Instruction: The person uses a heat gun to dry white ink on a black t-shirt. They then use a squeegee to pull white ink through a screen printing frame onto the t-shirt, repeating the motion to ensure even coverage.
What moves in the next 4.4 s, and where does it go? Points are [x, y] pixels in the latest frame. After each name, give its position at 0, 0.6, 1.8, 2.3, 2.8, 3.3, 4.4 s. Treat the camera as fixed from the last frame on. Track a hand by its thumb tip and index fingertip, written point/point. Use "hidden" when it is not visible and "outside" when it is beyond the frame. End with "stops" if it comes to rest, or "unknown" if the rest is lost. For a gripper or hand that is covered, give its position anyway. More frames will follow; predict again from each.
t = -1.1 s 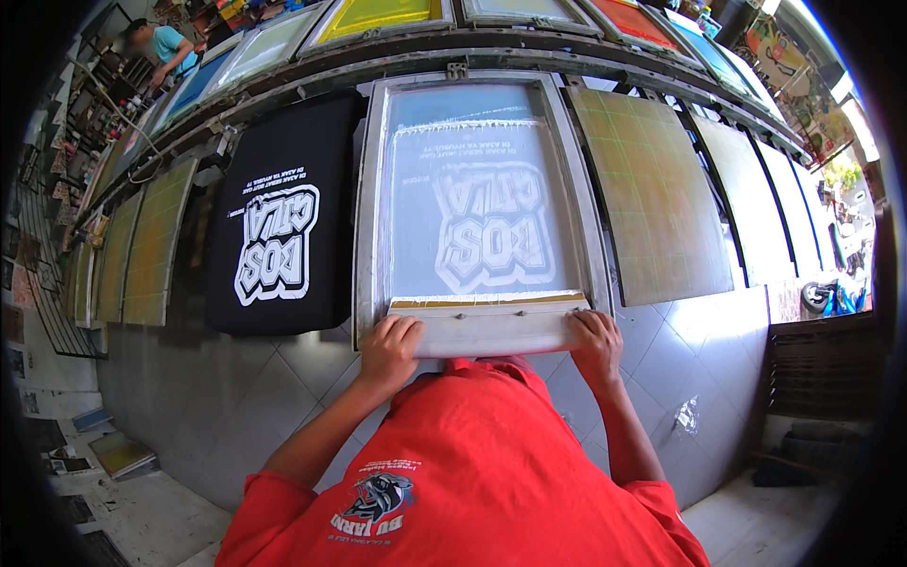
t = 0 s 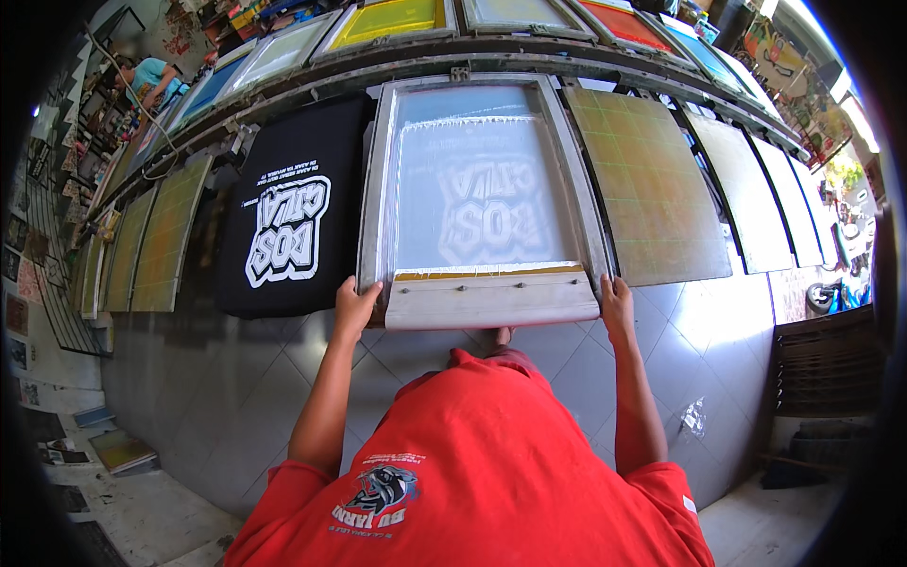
screen printing frame with white ink: [478, 184] [476, 184] [540, 180] [662, 164] [674, 156] stops
metal-handled squeegee: [490, 298] [491, 298] [561, 309] [682, 267] [696, 250] [692, 251] [710, 241]
left hand: [379, 282]/[371, 284] [376, 281]/[371, 282] [430, 275]/[424, 296] [611, 233]/[589, 253] [641, 216]/[620, 232] [648, 222]/[616, 225] [517, 424]/[500, 416]
right hand: [602, 275]/[604, 286] [606, 270]/[606, 284] [676, 261]/[664, 279] [748, 239]/[737, 258] [752, 225]/[742, 245] [747, 226]/[739, 238] [771, 221]/[770, 216]

